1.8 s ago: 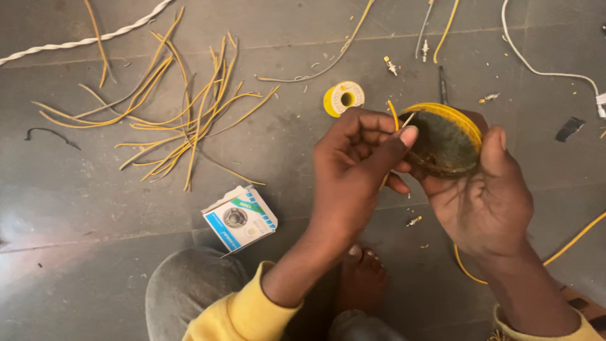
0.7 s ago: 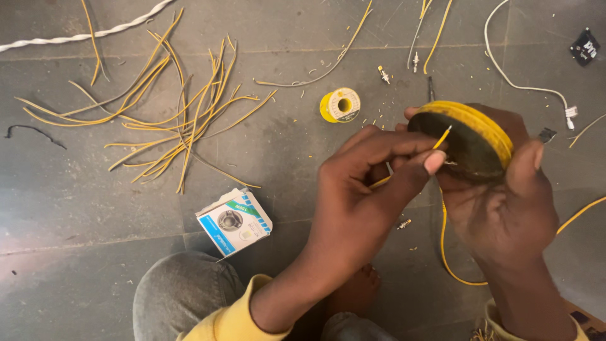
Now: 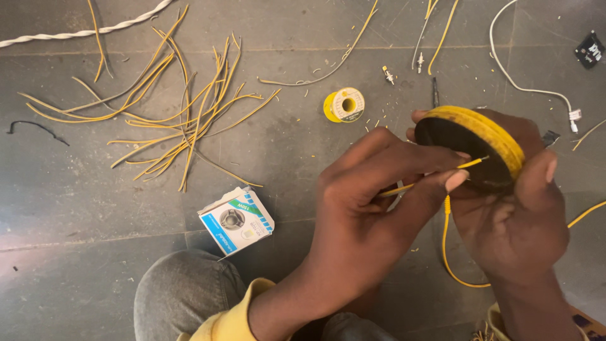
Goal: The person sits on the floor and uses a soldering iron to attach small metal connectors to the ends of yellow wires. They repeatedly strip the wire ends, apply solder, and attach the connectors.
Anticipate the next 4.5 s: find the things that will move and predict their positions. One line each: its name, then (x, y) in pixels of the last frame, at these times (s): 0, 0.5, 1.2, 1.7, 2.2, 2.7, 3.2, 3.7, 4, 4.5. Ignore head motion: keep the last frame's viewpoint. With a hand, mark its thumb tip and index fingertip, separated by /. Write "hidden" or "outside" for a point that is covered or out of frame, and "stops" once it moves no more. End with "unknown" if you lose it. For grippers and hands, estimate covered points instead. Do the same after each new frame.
round yellow flux tin: (470, 148) (466, 152) (357, 219) (360, 209) stops
yellow and grey twin wire: (394, 191) (391, 192) (267, 209) (276, 202) (272, 173) (296, 174) (293, 170) (296, 171) (296, 174) (306, 156)
yellow soldering iron: (436, 95) (436, 95) (436, 95) (436, 95) (436, 95) (436, 95) (436, 95) (440, 155) (505, 135) (470, 120)
small metal connector: hidden hidden (461, 181) (461, 181) (461, 181) (381, 145) (364, 150) (369, 159) stops
left hand: (454, 179)/(456, 158) (449, 180)/(449, 159) (343, 182)/(338, 180) (347, 182)/(341, 178) (336, 152)/(331, 149) (357, 157)/(355, 151) (358, 157)/(353, 155) (361, 160)/(357, 157) (361, 159)/(357, 156) (365, 157)/(348, 136)
right hand: (556, 158)/(467, 123) (559, 175)/(475, 128) (365, 198)/(365, 196) (473, 89)/(476, 90) (449, 135)/(452, 130) (395, 157)/(393, 147) (380, 162)/(378, 151) (439, 183)/(453, 170) (520, 175)/(529, 165) (567, 143)/(559, 127)

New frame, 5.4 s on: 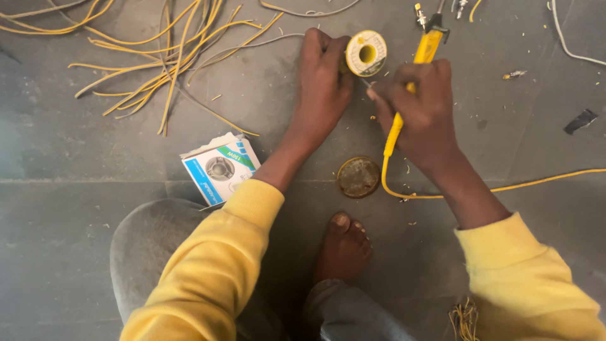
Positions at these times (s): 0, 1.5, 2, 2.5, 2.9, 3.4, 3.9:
yellow and grey twin wire: (270, 41) (243, 45) (217, 72) (194, 97) (212, 132) (257, 149) (259, 147)
yellow soldering iron: (429, 47) hidden (518, 101) (458, 147) (545, 149) (447, 150) (440, 149)
yellow solder spool: (365, 54) (345, 32) hidden hidden hidden hidden hidden
left hand: (346, 71)/(351, 38) (335, 51)/(330, 22) unknown

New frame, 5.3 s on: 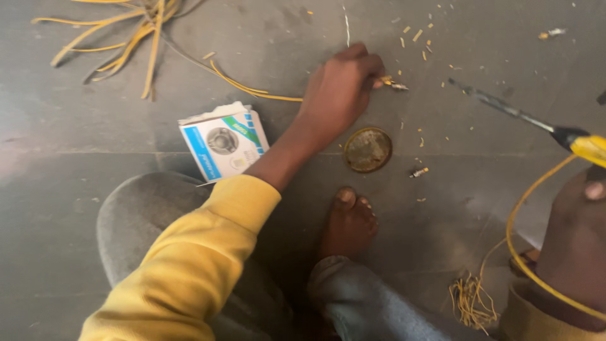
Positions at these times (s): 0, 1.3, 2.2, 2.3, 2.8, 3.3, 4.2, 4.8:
yellow and grey twin wire: (289, 99) (289, 110) (298, 111) stops
yellow soldering iron: (587, 147) (512, 127) (494, 113) (492, 113) (483, 109) (481, 113) (462, 122) (436, 141)
left hand: (372, 79)/(376, 76) (372, 88)/(378, 87) (371, 85)/(375, 77) (371, 86)/(375, 78) (370, 89)/(373, 78) stops
right hand: (584, 166)/(573, 171) (571, 133)/(547, 144) (553, 102)/(522, 121) (552, 100)/(518, 120) (548, 93)/(510, 115) (549, 93)/(504, 117) (529, 111)/(498, 136) (458, 151)/(465, 166)

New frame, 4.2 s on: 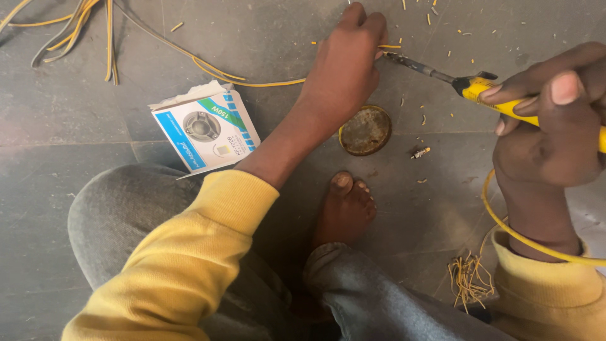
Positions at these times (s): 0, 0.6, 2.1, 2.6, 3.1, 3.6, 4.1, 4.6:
yellow soldering iron: (481, 92) (451, 117) (459, 114) (457, 114) (454, 116) (458, 114) stops
right hand: (570, 78)/(523, 109) (479, 131)/(482, 147) (503, 130)/(474, 142) (502, 136)/(491, 151) (494, 131)/(468, 140) (501, 135)/(490, 151) (511, 121)/(486, 143) (508, 134)/(497, 146)

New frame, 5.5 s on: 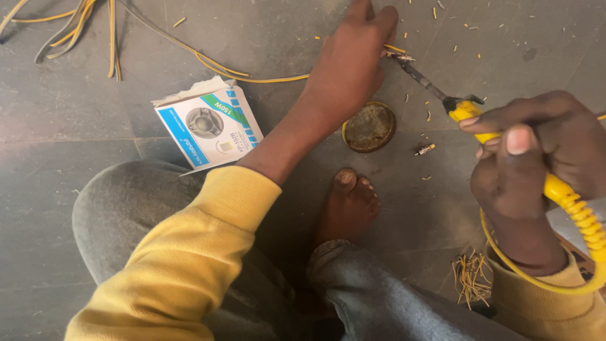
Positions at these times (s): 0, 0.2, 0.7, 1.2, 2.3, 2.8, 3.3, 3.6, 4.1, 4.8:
yellow soldering iron: (467, 113) (466, 112) (468, 109) (467, 111) (480, 109) (512, 100) (482, 106) (479, 105) (480, 105) (484, 103)
right hand: (519, 134)/(499, 145) (520, 133)/(495, 141) (525, 121)/(483, 135) (519, 119)/(488, 134) (537, 122)/(521, 114) (557, 106)/(554, 101) (538, 100)/(540, 96) (556, 101)/(529, 130) (553, 100)/(526, 127) (543, 101)/(529, 108)

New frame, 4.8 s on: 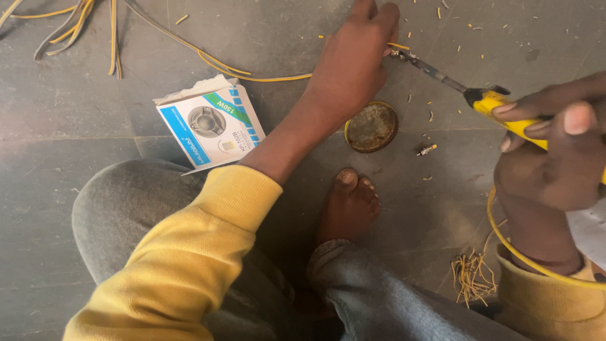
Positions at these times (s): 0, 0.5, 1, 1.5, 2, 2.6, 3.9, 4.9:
yellow soldering iron: (492, 104) (491, 103) (492, 100) (493, 100) (501, 97) (514, 95) (507, 96) (496, 15)
small metal connector: (403, 55) (403, 55) (403, 55) (403, 55) (414, 46) (416, 50) (418, 42) (414, 50)
right hand: (553, 103)/(538, 110) (568, 109)/(529, 115) (573, 108)/(536, 114) (577, 106)/(536, 116) (594, 109)/(545, 124) (587, 108)/(557, 120) (573, 107)/(552, 121) (449, 76)/(431, 49)

